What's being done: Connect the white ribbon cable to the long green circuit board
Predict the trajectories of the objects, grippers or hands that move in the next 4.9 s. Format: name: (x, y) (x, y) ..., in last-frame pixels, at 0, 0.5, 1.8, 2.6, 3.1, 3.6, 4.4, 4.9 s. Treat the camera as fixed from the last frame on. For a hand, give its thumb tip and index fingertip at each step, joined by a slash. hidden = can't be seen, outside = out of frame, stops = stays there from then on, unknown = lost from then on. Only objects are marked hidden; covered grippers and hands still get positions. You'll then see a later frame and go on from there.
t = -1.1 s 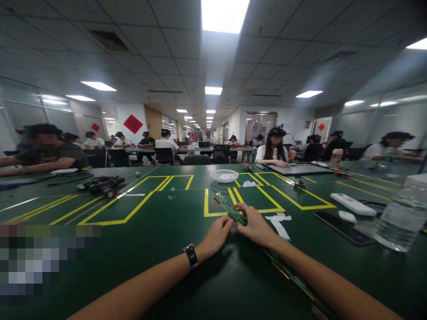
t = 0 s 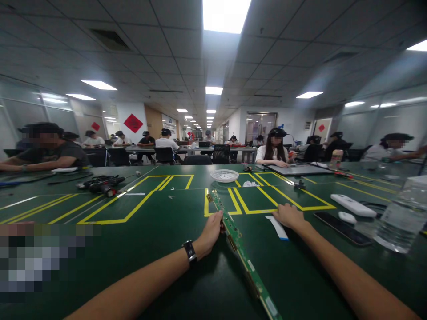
white ribbon cable: (278, 227) (275, 231) (265, 234) (250, 237) (265, 241) (264, 240) (262, 241) (252, 238)
left hand: (224, 210)/(225, 223) (224, 210)/(227, 222) (227, 211)/(229, 223) (229, 212)/(230, 224) (233, 214)/(236, 225) (233, 215)/(240, 221) (234, 217)/(238, 224) (229, 215)/(233, 223)
right hand: (274, 212)/(279, 211) (267, 214)/(270, 211) (262, 217)/(255, 203) (249, 212)/(248, 205) (243, 218)/(241, 219) (241, 220)/(244, 224) (237, 223)/(240, 226) (233, 220)/(236, 225)

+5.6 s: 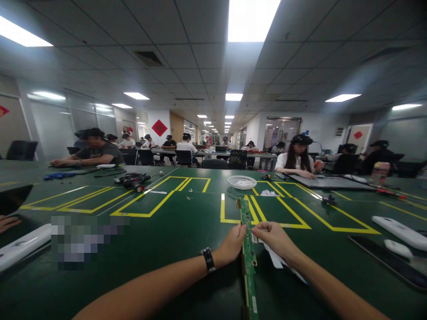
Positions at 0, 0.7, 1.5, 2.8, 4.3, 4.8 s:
long green circuit board: (249, 250) (270, 230) (271, 224) (274, 221) (271, 236) (269, 229)
white ribbon cable: (275, 255) (304, 237) (307, 244) (306, 236) (329, 246) (329, 246)
left hand: (249, 224)/(252, 234) (240, 219)/(239, 216) (246, 227)/(249, 226) (252, 238)/(256, 236) (250, 235)/(255, 235) (252, 238)/(257, 237)
right hand: (251, 229)/(255, 235) (293, 215)/(290, 217) (295, 226)/(288, 223) (297, 221)/(290, 214) (265, 232)/(261, 234) (270, 232)/(272, 234)

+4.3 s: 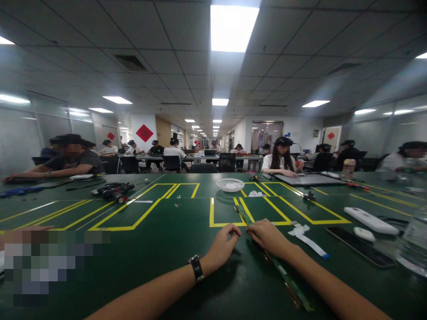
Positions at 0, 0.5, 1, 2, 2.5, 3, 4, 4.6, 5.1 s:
long green circuit board: (257, 236) (255, 229) (253, 231) (244, 239) (241, 244) (236, 247) stops
white ribbon cable: (306, 239) (306, 239) (306, 239) (306, 239) (306, 239) (306, 239) (289, 243) (280, 240) (263, 251)
left hand: (236, 237)/(241, 236) (238, 239)/(243, 238) (240, 238)/(244, 237) (229, 219)/(232, 229) (231, 220)/(233, 231) (228, 220)/(235, 227) (229, 221)/(235, 230) (229, 221)/(235, 231) (232, 222)/(241, 229)
right hand: (251, 232)/(247, 234) (256, 231)/(258, 233) (255, 225)/(255, 226) (238, 241)/(237, 233) (235, 246)/(233, 237) (245, 231)/(241, 223) (275, 227)/(277, 225) (268, 225)/(266, 221) (246, 229)/(250, 234)

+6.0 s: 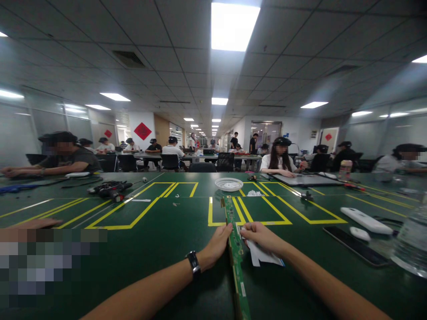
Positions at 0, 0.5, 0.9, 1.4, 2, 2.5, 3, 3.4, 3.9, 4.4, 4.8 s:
long green circuit board: (236, 248) (234, 249) (234, 250) (235, 250) (235, 250) (235, 252) (237, 252) (248, 239) (250, 232) (254, 227) (258, 221)
white ribbon cable: (261, 253) (262, 254) (262, 251) (262, 251) (262, 251) (263, 253) (270, 255) (284, 239) stops
left hand: (235, 223)/(242, 233) (235, 223)/(242, 233) (234, 223)/(244, 232) (234, 223)/(243, 232) (235, 223)/(244, 234) (236, 226)/(244, 235) (238, 226)/(245, 236) (228, 221)/(228, 217) (232, 225)/(236, 226) (234, 231)/(237, 227) (236, 233)/(240, 230)
right hand: (241, 232)/(243, 239) (241, 230)/(245, 241) (241, 226)/(246, 237) (241, 227)/(246, 237) (241, 227)/(247, 237) (241, 230)/(247, 241) (242, 230)/(247, 240) (264, 216)/(264, 225) (275, 224)/(269, 222) (276, 226)/(266, 221) (277, 222)/(271, 220)

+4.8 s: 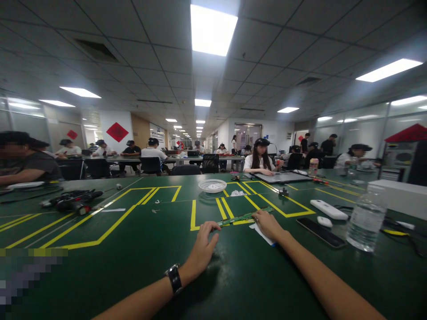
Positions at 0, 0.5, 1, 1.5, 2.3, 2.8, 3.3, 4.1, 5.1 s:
long green circuit board: (239, 220) (238, 217) (238, 217) (238, 219) (235, 242) (239, 229) (235, 234) (224, 237) hidden
white ribbon cable: (260, 231) (262, 233) (270, 231) (274, 229) (274, 229) (274, 229) (274, 229) (274, 229) (269, 232)
left hand: (217, 234)/(220, 231) (218, 239)/(222, 234) (220, 240)/(224, 239) (221, 238)/(225, 240) (221, 238)/(225, 240) (222, 239)/(226, 241) (221, 235)/(223, 237) (211, 222)/(212, 226) unknown
right hand: (256, 218)/(251, 217) (257, 219)/(251, 213) (262, 219)/(257, 214) (242, 226)/(238, 217) (231, 234)/(236, 223) (242, 235)/(236, 225) (229, 239)/(224, 219) (222, 241)/(216, 221) (258, 218)/(265, 217)

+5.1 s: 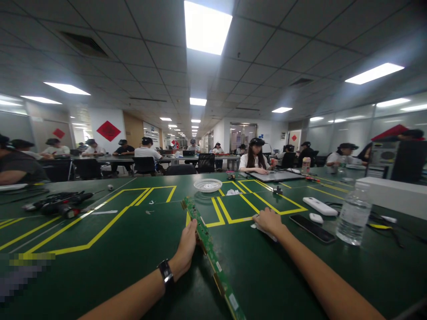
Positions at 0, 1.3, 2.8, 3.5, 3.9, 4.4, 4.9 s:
long green circuit board: hidden (211, 251) (213, 249) (244, 219) (245, 216) stops
white ribbon cable: (263, 230) (235, 244) (236, 246) (266, 224) (264, 222) stops
right hand: (252, 217)/(259, 216) (219, 226)/(223, 234) (221, 227)/(225, 235) (265, 212)/(264, 211) (264, 213)/(262, 214) (263, 214)/(261, 213) (263, 214)/(261, 209)

